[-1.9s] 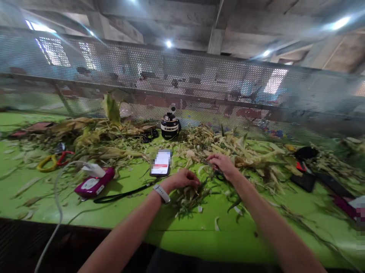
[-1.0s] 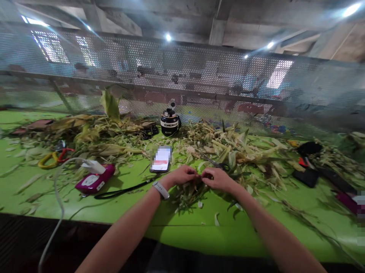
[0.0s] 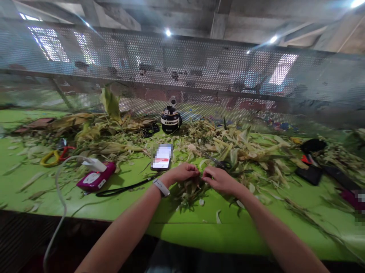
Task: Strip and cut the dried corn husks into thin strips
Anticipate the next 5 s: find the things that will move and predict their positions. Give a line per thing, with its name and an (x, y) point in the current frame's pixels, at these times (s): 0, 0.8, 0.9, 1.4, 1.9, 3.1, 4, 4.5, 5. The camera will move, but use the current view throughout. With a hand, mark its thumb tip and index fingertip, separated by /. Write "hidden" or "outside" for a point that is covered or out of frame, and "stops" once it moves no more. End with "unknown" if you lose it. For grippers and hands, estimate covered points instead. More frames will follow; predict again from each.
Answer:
left hand: (203, 175)/(197, 179) (197, 178)/(199, 182) (198, 177)/(199, 181) (198, 181)/(199, 180) (194, 182)/(197, 180) (197, 172)/(198, 173) (197, 173)/(199, 172) (198, 174)/(202, 171) (196, 175)/(198, 176)
right hand: (204, 179)/(205, 181) (205, 182)/(203, 184) (204, 182)/(204, 184) (203, 184)/(203, 184) (202, 175)/(196, 169) (201, 175)/(196, 171) (202, 170)/(199, 172) (198, 170)/(202, 172) (199, 170)/(202, 173)

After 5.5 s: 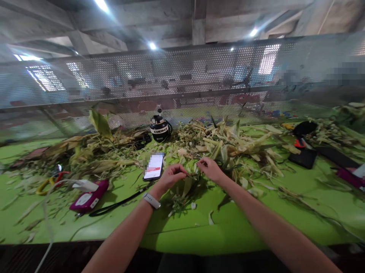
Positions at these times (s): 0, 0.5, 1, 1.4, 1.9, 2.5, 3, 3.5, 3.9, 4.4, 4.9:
thin corn husk strip: (193, 171) (194, 171) (193, 170) (194, 172) (195, 165) (196, 169) (194, 168) (194, 168) (189, 175) (189, 177) (188, 178)
left hand: (186, 175)/(185, 175) (193, 177)/(194, 171) (189, 176)/(192, 168) (188, 177)/(192, 171) (192, 171)/(192, 168) (194, 172)/(194, 168) (197, 175)/(192, 180) (196, 176)/(193, 183) (192, 174)/(189, 177) (189, 170)/(188, 173) (189, 169)/(188, 172)
right hand: (196, 164)/(199, 166) (195, 163)/(200, 169) (193, 168)/(199, 171) (196, 171)/(197, 173) (199, 159)/(202, 162) (197, 163)/(198, 167) (196, 163)/(200, 167) (195, 162)/(199, 167) (187, 175)/(189, 178) (190, 181)/(192, 185) (191, 181)/(192, 183)

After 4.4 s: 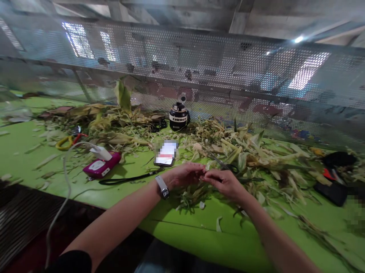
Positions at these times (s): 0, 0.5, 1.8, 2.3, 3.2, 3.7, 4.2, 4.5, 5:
thin corn husk strip: (204, 175) (202, 177) (211, 174) (205, 173) (210, 170) (209, 171) (208, 167) (208, 164) (204, 161)
left hand: (205, 168)/(203, 171) (206, 168)/(202, 170) (209, 178)/(207, 180) (209, 173)/(206, 174) (209, 174)/(206, 176) (209, 170)/(206, 172) (206, 169)/(206, 167) (203, 166)/(204, 163) (198, 157)/(196, 150)
right hand: (204, 180)/(204, 184) (206, 180)/(204, 183) (212, 166)/(212, 169) (205, 173)/(205, 179) (210, 171)/(209, 168) (209, 173)/(206, 174) (210, 170)/(209, 171) (210, 170)/(207, 171) (207, 172)/(205, 173)

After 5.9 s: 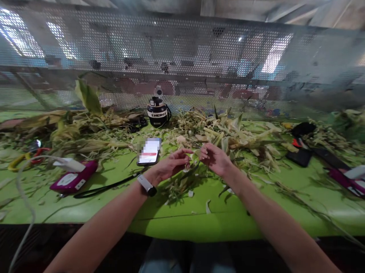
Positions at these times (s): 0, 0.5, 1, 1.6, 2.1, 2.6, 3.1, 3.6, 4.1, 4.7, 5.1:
black-handled scissors: (209, 154) (209, 154) (209, 154) (209, 154) (209, 154) (210, 154) (201, 145) (199, 146) (197, 146) (198, 147) (195, 150)
thin corn husk strip: (194, 157) (198, 162) (199, 154) (206, 171) (190, 150) (185, 148) (181, 144) (179, 144) stops
left hand: (191, 162)/(192, 154) (197, 172)/(200, 166) (194, 156)/(197, 150) (204, 176)/(203, 176) (185, 149)/(184, 149) (184, 151)/(182, 143) (180, 146)/(177, 144) stops
right hand: (204, 146)/(209, 150) (200, 150)/(207, 153) (209, 143)/(216, 151) (204, 141)/(206, 147) (213, 143)/(215, 147) (216, 160)/(217, 158) (207, 152)/(208, 145) (207, 152)/(207, 145) (204, 154)/(203, 147) (201, 155)/(203, 152) (199, 159)/(203, 156)

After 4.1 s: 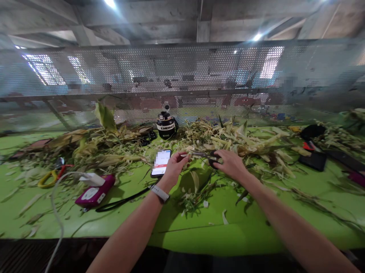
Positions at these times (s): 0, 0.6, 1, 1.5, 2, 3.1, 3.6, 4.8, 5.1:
black-handled scissors: (206, 155) (207, 156) (205, 159) (207, 161) (212, 161) (212, 163) (212, 163) (218, 152) (217, 151)
thin corn husk strip: (190, 155) (191, 155) (189, 154) (191, 155) (190, 153) (195, 158) (195, 158) (208, 165) (207, 162)
left hand: (192, 157)/(187, 155) (192, 157)/(187, 154) (190, 156)/(186, 153) (191, 158)/(188, 153) (187, 154)/(183, 149) (195, 160)/(192, 156) (194, 160)/(191, 155) (209, 170)/(204, 165) (208, 168)/(202, 164)
right hand: (215, 162)/(213, 156) (212, 164)/(213, 161) (210, 168)/(214, 165) (211, 167)/(215, 167) (209, 166)/(216, 170) (208, 167)/(216, 171) (208, 168)/(217, 168) (210, 159)/(218, 148) (208, 161)/(215, 150)

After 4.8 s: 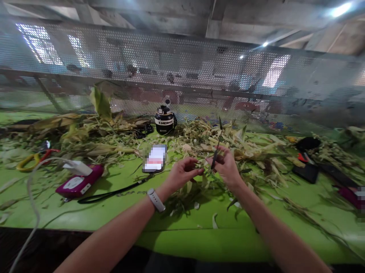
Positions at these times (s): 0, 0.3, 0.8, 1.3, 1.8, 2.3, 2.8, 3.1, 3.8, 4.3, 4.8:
black-handled scissors: (216, 154) (214, 153) (219, 152) (209, 166) (209, 166) (210, 162) (207, 165) stops
thin corn husk strip: (204, 166) (202, 163) (195, 154) (192, 154) (192, 155) (190, 153) (194, 162) (187, 153) stops
left hand: (204, 171)/(199, 165) (203, 169)/(197, 165) (193, 158)/(189, 152) (190, 157)/(188, 151) (191, 159)/(190, 152) (189, 155)/(187, 151) (194, 160)/(193, 161) (186, 153)/(182, 154) (184, 151)/(178, 154) (187, 153)/(182, 154) (187, 154)/(182, 154)
right hand: (206, 160)/(215, 150) (204, 162)/(212, 151) (209, 156)/(215, 150) (201, 171)/(204, 169) (203, 171)/(205, 169) (203, 167)/(207, 164) (200, 171)/(203, 167) (200, 168)/(203, 165) (199, 175)/(201, 171) (199, 173)/(203, 171) (201, 172)/(203, 170)

